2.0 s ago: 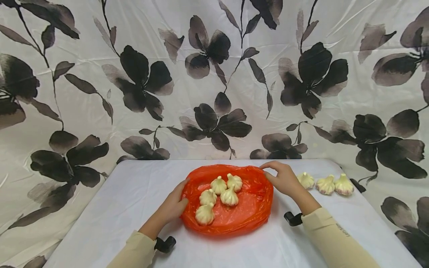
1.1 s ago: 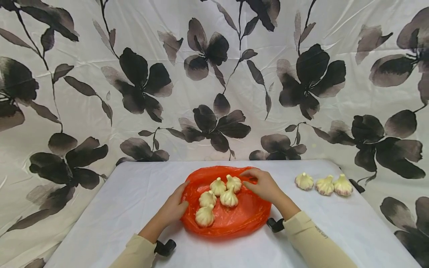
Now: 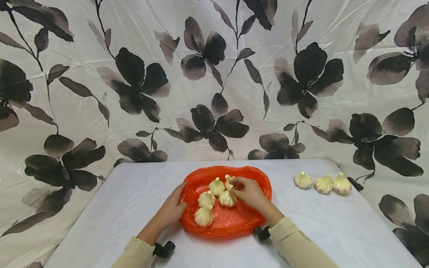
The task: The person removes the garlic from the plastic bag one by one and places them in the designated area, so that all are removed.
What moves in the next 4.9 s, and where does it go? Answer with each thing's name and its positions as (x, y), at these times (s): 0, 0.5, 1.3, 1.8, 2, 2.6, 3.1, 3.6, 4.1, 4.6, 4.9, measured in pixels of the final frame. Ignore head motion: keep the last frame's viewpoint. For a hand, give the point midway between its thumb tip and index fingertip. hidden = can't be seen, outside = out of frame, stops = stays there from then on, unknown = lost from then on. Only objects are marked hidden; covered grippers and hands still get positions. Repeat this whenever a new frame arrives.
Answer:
white garlic bulb: (227, 198) (226, 200) (231, 199) (238, 194) (242, 192) (253, 185) (268, 180) (283, 178) (297, 181) (305, 184) (310, 187)
right hand: (223, 186) (222, 189) (227, 187) (233, 182) (237, 180) (249, 173) (264, 168) (278, 167) (291, 169) (300, 173) (305, 175)

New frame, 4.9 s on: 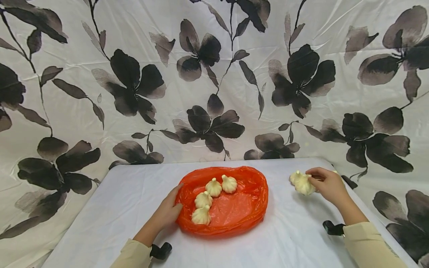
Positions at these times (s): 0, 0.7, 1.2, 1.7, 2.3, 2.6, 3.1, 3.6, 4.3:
white garlic bulb: (305, 185) (311, 189) stops
right hand: (300, 174) (306, 178) (307, 180) (306, 181) (303, 180) (302, 178) (292, 174) (280, 171) (261, 170)

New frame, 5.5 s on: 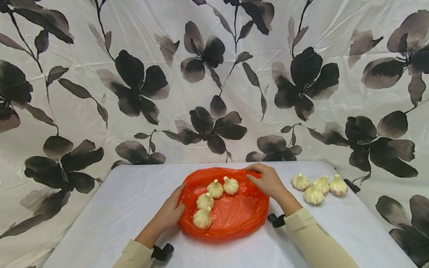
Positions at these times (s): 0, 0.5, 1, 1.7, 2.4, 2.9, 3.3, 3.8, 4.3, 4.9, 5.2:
white garlic bulb: (231, 186) (231, 186) (231, 186) (231, 186) (231, 186) (233, 183) (238, 179) (245, 174) (259, 170) (277, 165) (287, 164)
right hand: (239, 172) (233, 169) (225, 169) (219, 177) (220, 179) (223, 174) (228, 170) (237, 164) (253, 159) (272, 154) (282, 152)

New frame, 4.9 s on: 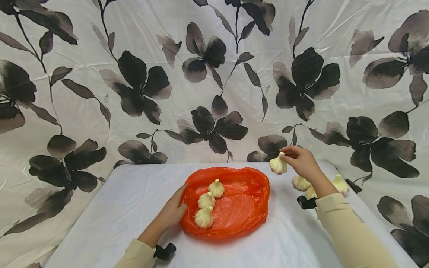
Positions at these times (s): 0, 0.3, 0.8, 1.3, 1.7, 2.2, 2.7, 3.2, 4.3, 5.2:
white garlic bulb: (278, 165) (288, 164) (301, 163) (309, 164) (311, 165) (312, 169) (312, 172) (311, 172) (305, 171) (305, 171)
right hand: (273, 154) (283, 152) (296, 151) (304, 154) (305, 156) (306, 160) (306, 164) (305, 164) (302, 161) (281, 159)

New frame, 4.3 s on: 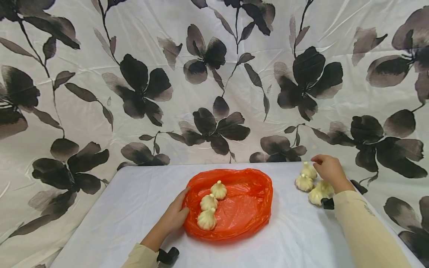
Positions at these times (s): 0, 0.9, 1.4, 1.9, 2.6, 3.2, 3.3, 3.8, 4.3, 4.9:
right hand: (305, 161) (283, 160) (267, 163) (250, 169) (232, 181) (218, 193) (217, 195) (210, 201) (204, 206) (201, 211)

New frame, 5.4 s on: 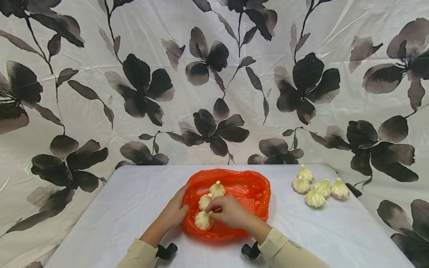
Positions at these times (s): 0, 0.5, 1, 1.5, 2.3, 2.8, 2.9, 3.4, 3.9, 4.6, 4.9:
white garlic bulb: (204, 220) (207, 219) (216, 212) (226, 202) (255, 187) (266, 184) (267, 184) (274, 186) (281, 188) (292, 190) (294, 192)
right hand: (201, 213) (204, 209) (212, 201) (223, 192) (252, 177) (264, 173) (266, 173) (272, 176) (279, 179) (288, 180) (290, 183)

